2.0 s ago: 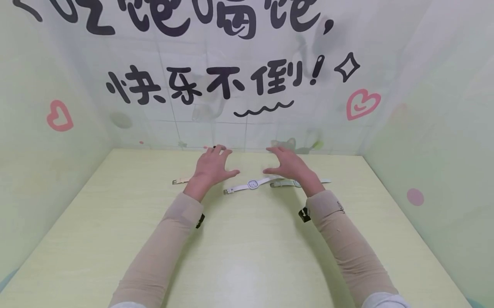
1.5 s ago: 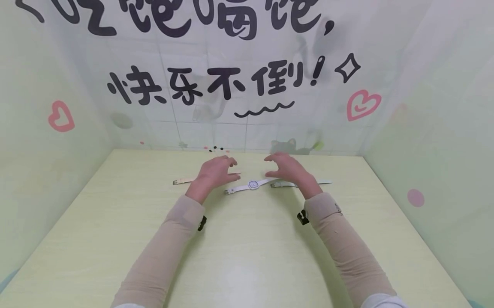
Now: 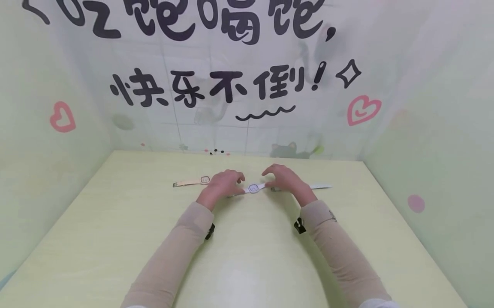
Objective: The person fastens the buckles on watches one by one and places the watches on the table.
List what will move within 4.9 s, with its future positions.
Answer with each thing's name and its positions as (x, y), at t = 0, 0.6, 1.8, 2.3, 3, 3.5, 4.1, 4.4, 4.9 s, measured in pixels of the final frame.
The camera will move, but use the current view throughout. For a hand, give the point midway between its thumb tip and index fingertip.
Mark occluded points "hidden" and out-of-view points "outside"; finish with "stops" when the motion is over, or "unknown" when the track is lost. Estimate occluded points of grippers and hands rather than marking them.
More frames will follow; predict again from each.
white wristwatch: (253, 188) (253, 188) (254, 191) (253, 188) (252, 186) (251, 187) (249, 186) (248, 184) (243, 185)
left hand: (238, 186) (238, 189) (234, 194) (233, 190) (231, 188) (229, 188) (228, 184) (229, 181) (226, 176)
right hand: (257, 180) (256, 183) (258, 188) (258, 185) (257, 184) (255, 186) (254, 187) (253, 189) (248, 193)

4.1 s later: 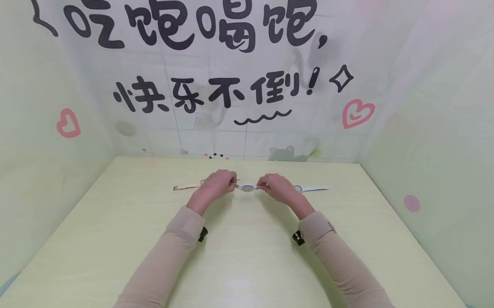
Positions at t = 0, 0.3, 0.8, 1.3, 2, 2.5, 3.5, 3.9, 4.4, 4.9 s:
white wristwatch: (247, 187) (246, 186) (241, 186) (239, 185) (239, 177) (244, 179) (249, 180) stops
left hand: (227, 186) (228, 183) (225, 178) (222, 172) (222, 164) (228, 163) (231, 161) stops
right hand: (252, 189) (251, 190) (247, 194) (244, 198) (246, 176) (250, 163) (250, 164) (248, 166) (247, 168) (246, 170)

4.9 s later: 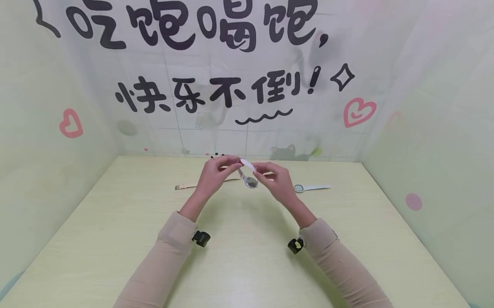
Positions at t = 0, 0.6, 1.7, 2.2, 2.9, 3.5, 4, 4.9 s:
left hand: (234, 162) (237, 164) (240, 167) (242, 169) (243, 170) (243, 172) (242, 172) (241, 176)

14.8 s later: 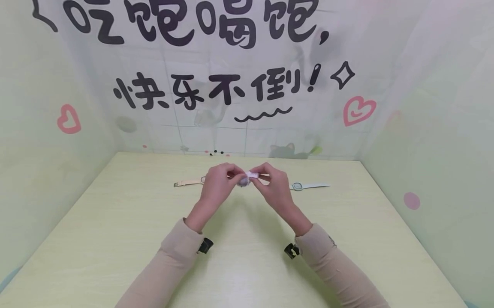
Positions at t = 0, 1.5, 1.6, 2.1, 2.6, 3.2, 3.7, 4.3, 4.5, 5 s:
left hand: (239, 175) (227, 177) (227, 177) (233, 176) (233, 178) (233, 177) stops

